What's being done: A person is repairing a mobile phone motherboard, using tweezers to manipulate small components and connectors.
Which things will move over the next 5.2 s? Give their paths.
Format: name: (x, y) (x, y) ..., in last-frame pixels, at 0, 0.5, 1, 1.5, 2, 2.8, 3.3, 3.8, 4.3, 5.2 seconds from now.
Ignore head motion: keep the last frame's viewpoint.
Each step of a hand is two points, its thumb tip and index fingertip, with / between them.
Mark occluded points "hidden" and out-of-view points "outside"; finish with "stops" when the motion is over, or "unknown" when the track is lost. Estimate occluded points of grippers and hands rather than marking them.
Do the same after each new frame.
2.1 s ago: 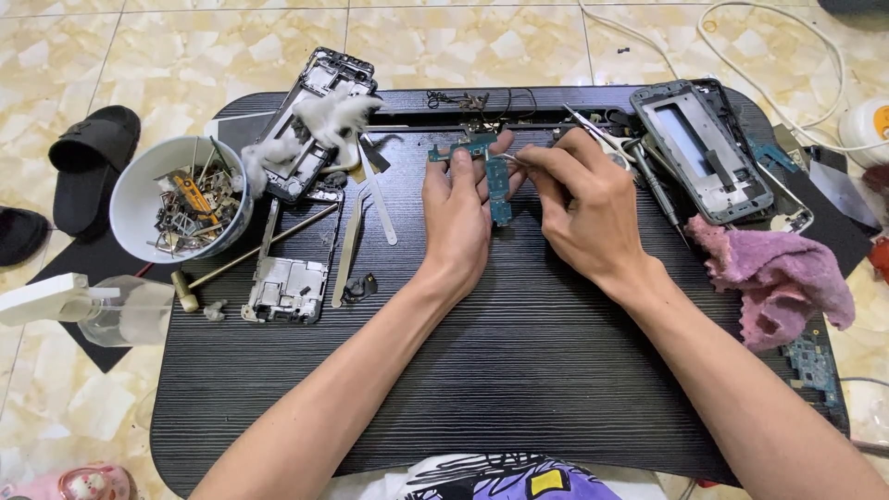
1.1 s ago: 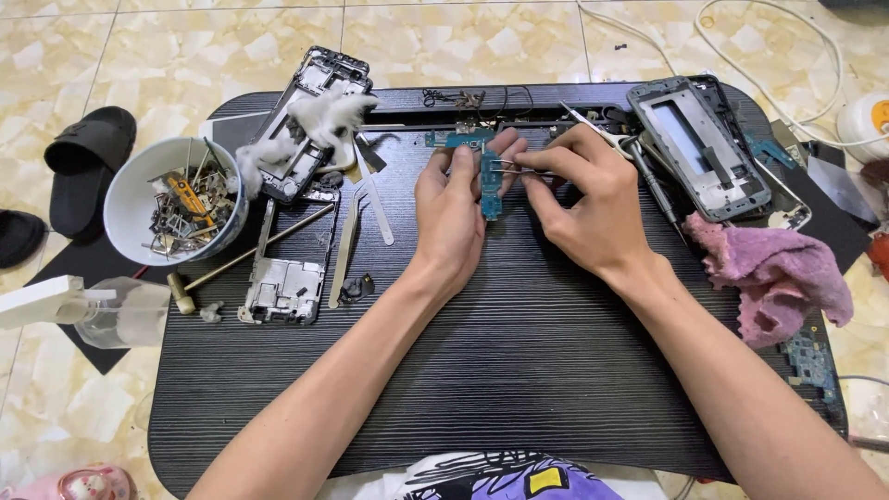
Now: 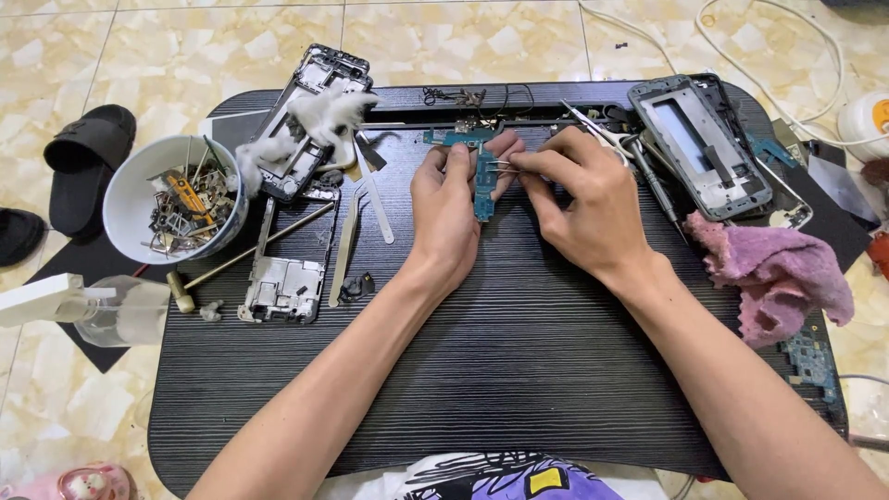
curved metal tweezers: (532, 169) (532, 168) (530, 172) (530, 167) (542, 147) (538, 172) (535, 174) (538, 166) (535, 178) (534, 170)
left hand: (454, 143)/(471, 141) (454, 145)/(470, 140) (454, 146)/(470, 144) (457, 145)/(467, 141) (456, 144)/(465, 139) (468, 151)/(465, 127) (465, 150)/(459, 128) (465, 151)/(459, 127) (468, 148)/(462, 129) (448, 137)/(466, 135)
right hand: (527, 172)/(512, 165) (526, 171)/(513, 164) (524, 169)/(511, 174) (526, 163)/(508, 160) (539, 149)/(521, 148) (536, 174)/(518, 165) (533, 170)/(516, 170) (538, 161)/(518, 160) (535, 172)/(519, 174) (535, 163)/(519, 163)

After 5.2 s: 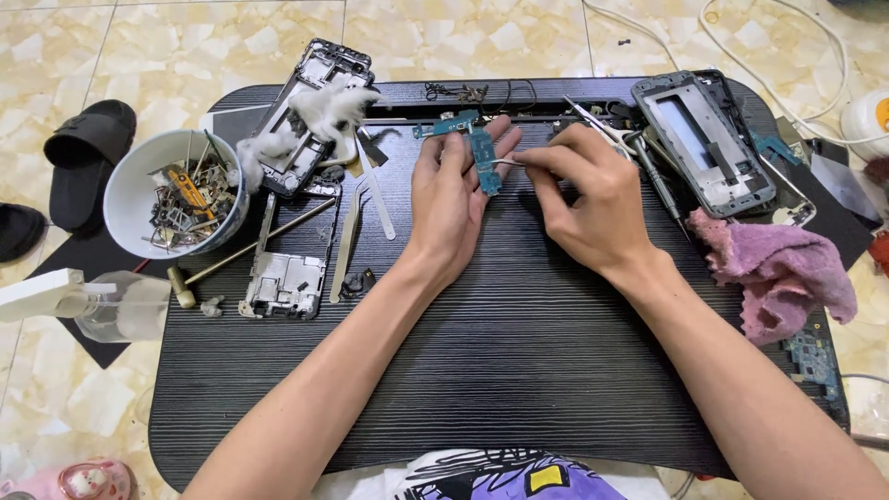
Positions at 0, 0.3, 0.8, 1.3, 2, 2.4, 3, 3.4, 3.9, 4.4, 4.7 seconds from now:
teal L-shaped phone motherboard: (476, 139) (474, 138) (474, 139) (514, 156) (528, 144) (527, 141) (504, 131) stops
curved metal tweezers: (533, 165) (537, 178) (537, 166) (567, 151) (573, 143) (577, 141) (550, 147) stops
left hand: (446, 132)/(465, 131) (467, 152)/(457, 125) (470, 156)/(455, 127) (516, 154)/(523, 169) (524, 170)/(519, 146) (513, 173)/(517, 141) (492, 166)/(489, 127) stops
right hand: (535, 158)/(518, 159) (533, 179)/(518, 175) (537, 158)/(520, 163) (549, 148)/(536, 140) (557, 139)/(551, 139) (562, 133)/(555, 128) (545, 151)/(537, 138) stops

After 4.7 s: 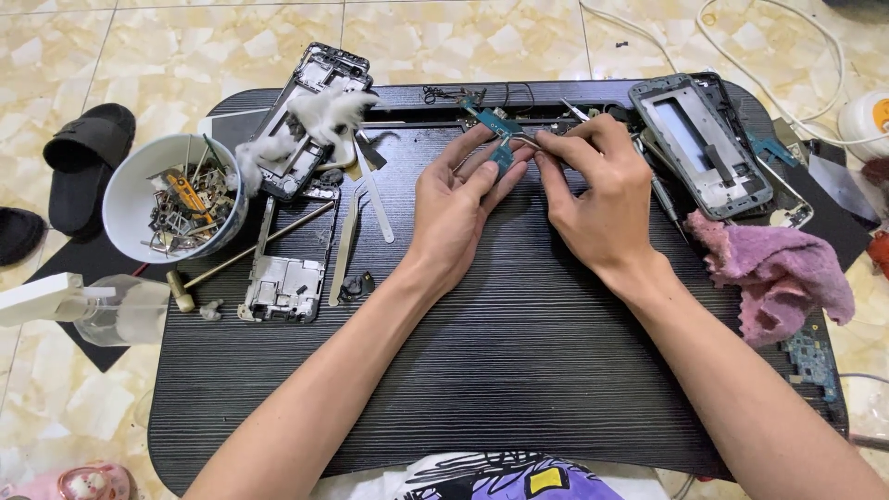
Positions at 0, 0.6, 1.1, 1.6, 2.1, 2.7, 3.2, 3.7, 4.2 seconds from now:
right hand: (542, 153)/(535, 137) (539, 157)/(529, 146) (534, 161)/(526, 151) (539, 154)/(527, 143) (533, 163)/(524, 155) (544, 152)/(536, 143) stops

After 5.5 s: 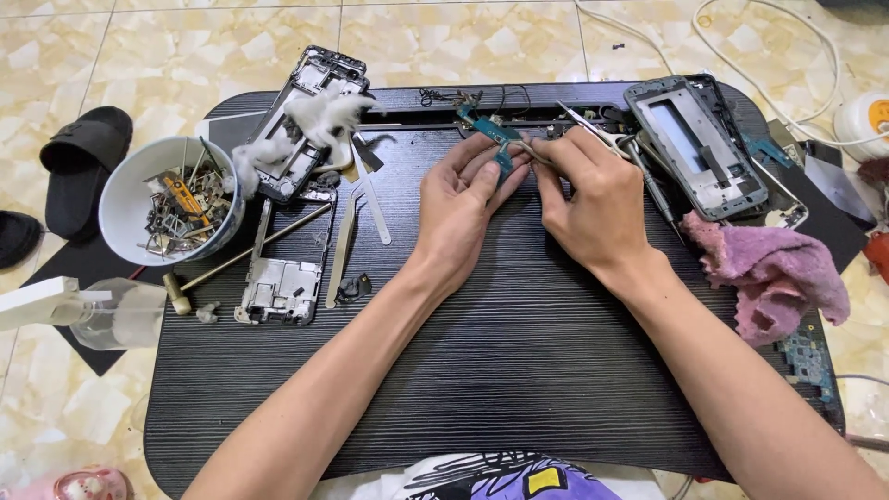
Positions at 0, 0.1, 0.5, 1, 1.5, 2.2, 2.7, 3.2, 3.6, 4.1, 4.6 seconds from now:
right hand: (538, 160)/(529, 149) (536, 161)/(526, 154) (533, 160)/(528, 147) (529, 153)/(527, 138) (531, 155)/(528, 146) (533, 153)/(530, 150) (532, 154)/(540, 169) stops

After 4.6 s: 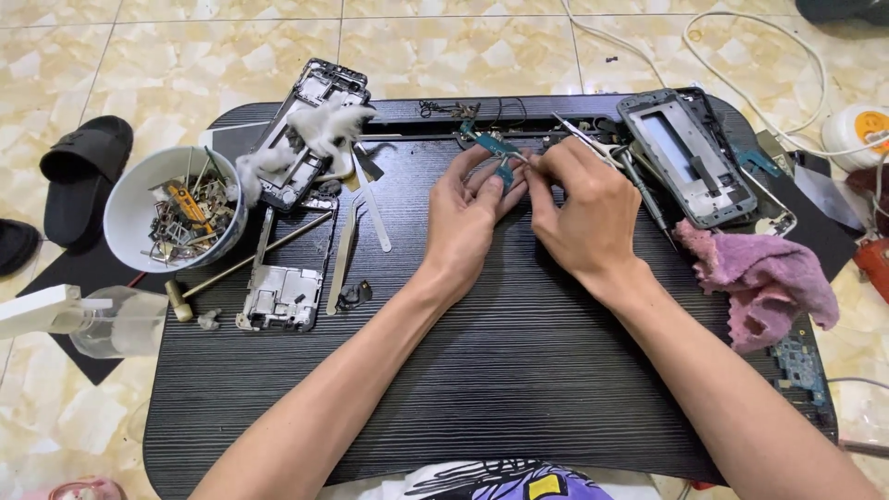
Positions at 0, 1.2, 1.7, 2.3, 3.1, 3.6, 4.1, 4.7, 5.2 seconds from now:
teal L-shaped phone motherboard: (495, 149) (499, 158) (500, 156) (499, 151) (499, 149) (500, 150) (501, 151) (502, 147) (516, 153)
curved metal tweezers: (539, 169) (543, 181) (545, 181) (540, 176) (537, 171) (539, 172) (537, 173) (541, 169) (565, 153)
right hand: (529, 167)/(537, 175) (531, 174)/(535, 185) (531, 173)/(536, 181) (529, 172)/(533, 179) (532, 170)/(529, 169) (530, 171)/(531, 171) (533, 170)/(530, 176) (532, 167)/(528, 163) (554, 144)/(553, 135)

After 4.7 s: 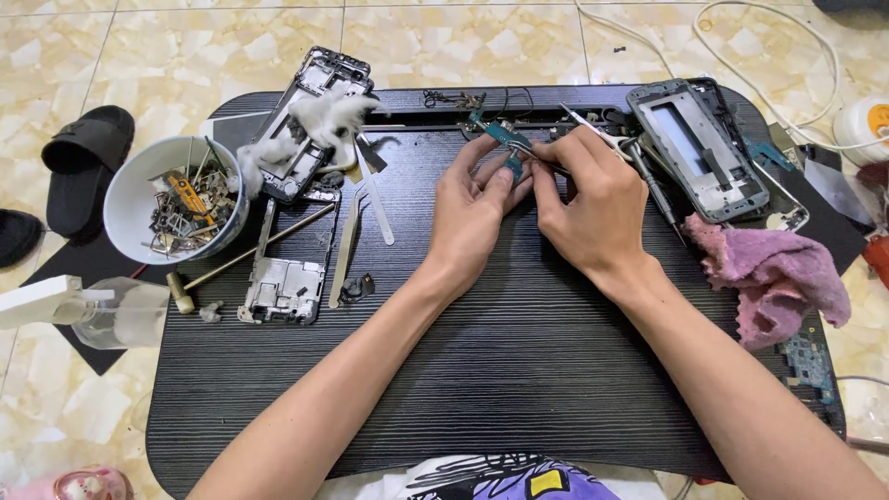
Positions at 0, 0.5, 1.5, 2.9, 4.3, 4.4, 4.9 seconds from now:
teal L-shaped phone motherboard: (507, 140) (521, 146) (489, 167) (475, 171) stops
curved metal tweezers: (547, 162) (572, 146) (570, 167) (561, 156) (554, 161) stops
left hand: (504, 174)/(499, 132) (512, 180)/(510, 139) (485, 143)/(473, 140) (478, 160)/(482, 149) (476, 165)/(480, 154) stops
right hand: (537, 160)/(534, 156) (560, 137)/(559, 128) (544, 166)/(538, 156) (548, 156)/(537, 148) (542, 156)/(532, 154) stops

